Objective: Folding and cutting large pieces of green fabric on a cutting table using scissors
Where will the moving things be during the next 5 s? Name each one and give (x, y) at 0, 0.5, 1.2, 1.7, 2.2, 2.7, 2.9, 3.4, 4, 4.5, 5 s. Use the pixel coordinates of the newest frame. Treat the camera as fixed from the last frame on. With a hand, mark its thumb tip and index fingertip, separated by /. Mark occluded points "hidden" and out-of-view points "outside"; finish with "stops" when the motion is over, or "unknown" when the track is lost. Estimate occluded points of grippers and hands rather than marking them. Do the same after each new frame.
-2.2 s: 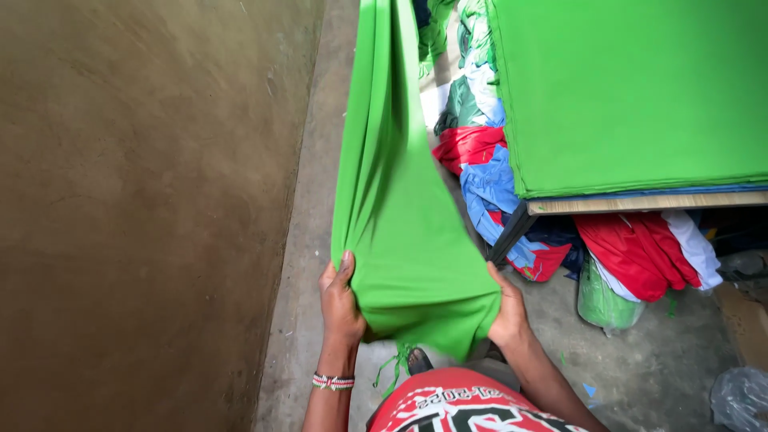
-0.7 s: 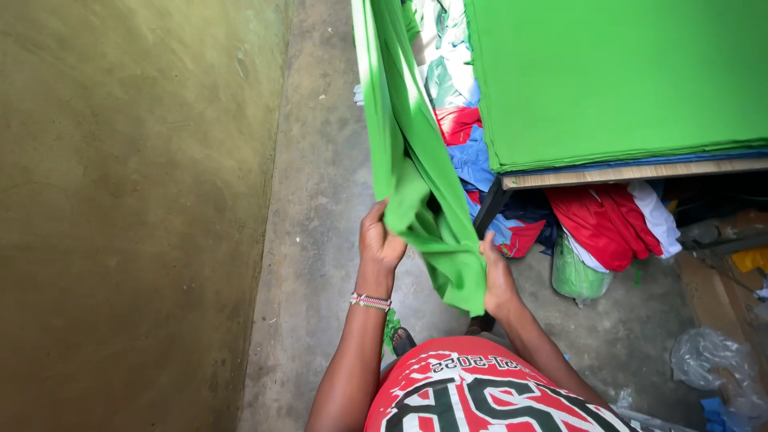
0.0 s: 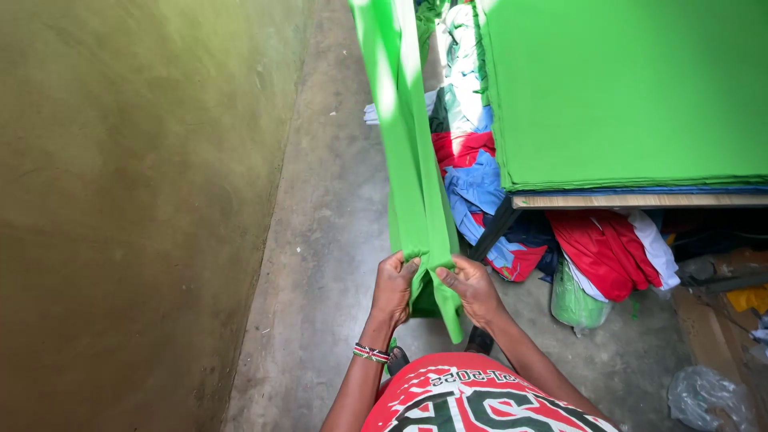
large green fabric sheet: (410, 156) (388, 145) (409, 148) (423, 145) (417, 157) (410, 169) (409, 167) (418, 158) (402, 143) (209, 137) (240, 148)
left hand: (414, 259)/(416, 249) (418, 232)/(415, 241) (399, 229)/(399, 230) (431, 231)/(432, 242) (426, 249)/(432, 249) (420, 252)/(430, 251) (418, 253)/(428, 251) (424, 250)/(428, 258) (402, 188)/(403, 211) outside outside
right hand: (442, 267)/(440, 259) (434, 244)/(437, 250) (459, 239)/(464, 236) (443, 244)/(441, 243) (439, 258)/(436, 252) (437, 262)/(434, 259) (434, 264)/(433, 272) (424, 273)/(432, 282) (435, 242)/(434, 247) (395, 297)/(383, 301) (429, 292)/(435, 287)

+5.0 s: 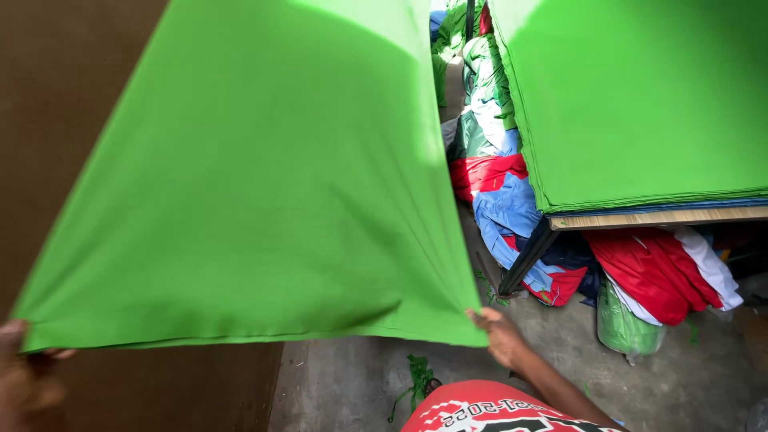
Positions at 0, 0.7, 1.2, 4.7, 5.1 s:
large green fabric sheet: (282, 180) (509, 115) (666, 47) (646, 114) (717, 93)
left hand: (19, 324)/(24, 318) (324, 253)/(325, 254) (497, 172)/(497, 173) (666, 161)/(642, 134) (667, 156)/(640, 130)
right hand: (470, 315)/(474, 310) outside outside outside outside

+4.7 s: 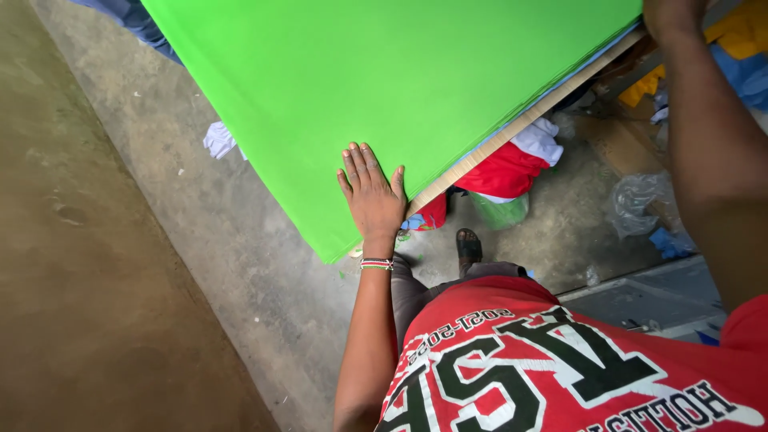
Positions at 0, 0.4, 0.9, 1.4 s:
large green fabric sheet: (372, 78) (399, 72) (377, 65) (375, 48)
right hand: (656, 1)/outside outside (362, 135)/(353, 106) (366, 127)/(355, 95)

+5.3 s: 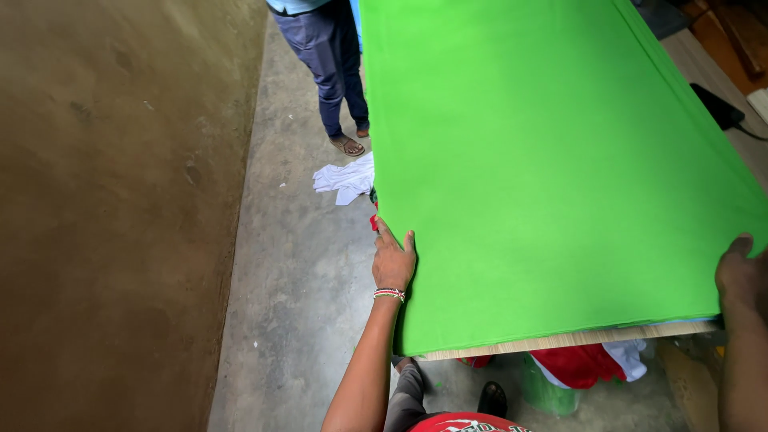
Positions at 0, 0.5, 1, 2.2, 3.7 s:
large green fabric sheet: (546, 168) (538, 171) (533, 184) (537, 161) (540, 168)
left hand: (408, 234)/(375, 220) (405, 279)/(381, 279) (399, 284)/(402, 290) (400, 284)/(402, 290) (398, 289)/(403, 299)

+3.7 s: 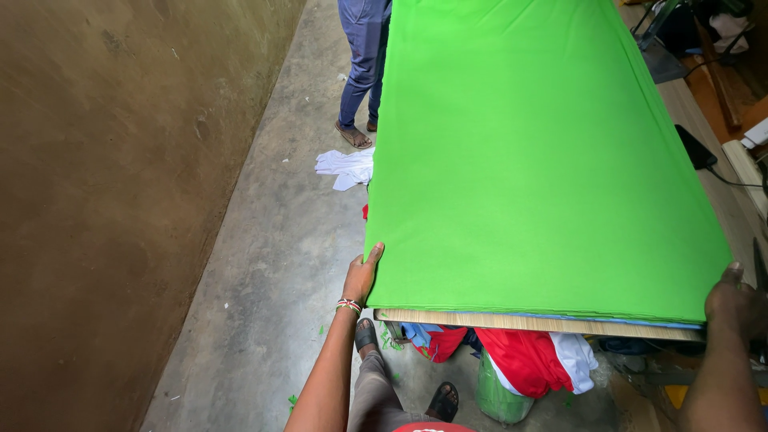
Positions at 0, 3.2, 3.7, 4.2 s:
large green fabric sheet: (528, 156) (166, 284) stops
right hand: (740, 261)/(722, 293) outside outside outside

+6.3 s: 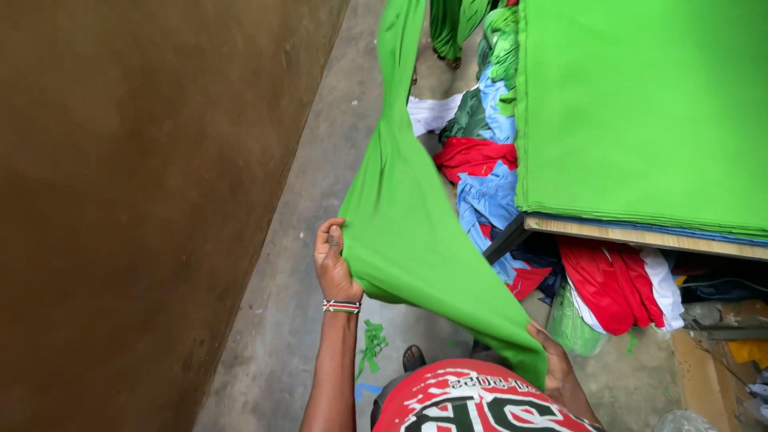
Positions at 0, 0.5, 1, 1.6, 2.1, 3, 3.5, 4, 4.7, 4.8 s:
large green fabric sheet: (408, 204) (417, 202) (435, 203) (467, 230) (461, 198) (494, 165) (501, 141) (490, 141) (465, 162) (462, 163)
left hand: (336, 226)/(342, 225) (331, 218)/(336, 215) (461, 268)/(449, 266) (451, 239)/(452, 236) (448, 258)/(449, 255) (338, 250)/(340, 246) (457, 242)/(459, 243) (462, 255)/(464, 258) stops
right hand: (528, 322)/(508, 314) (565, 310)/(562, 304) (465, 327)/(469, 321) (468, 322)/(475, 321) (467, 280)/(474, 275) (591, 258)/(595, 255) (475, 265)/(481, 258) (482, 269)/(482, 261) (475, 269)/(473, 262) (475, 268)/(472, 261)

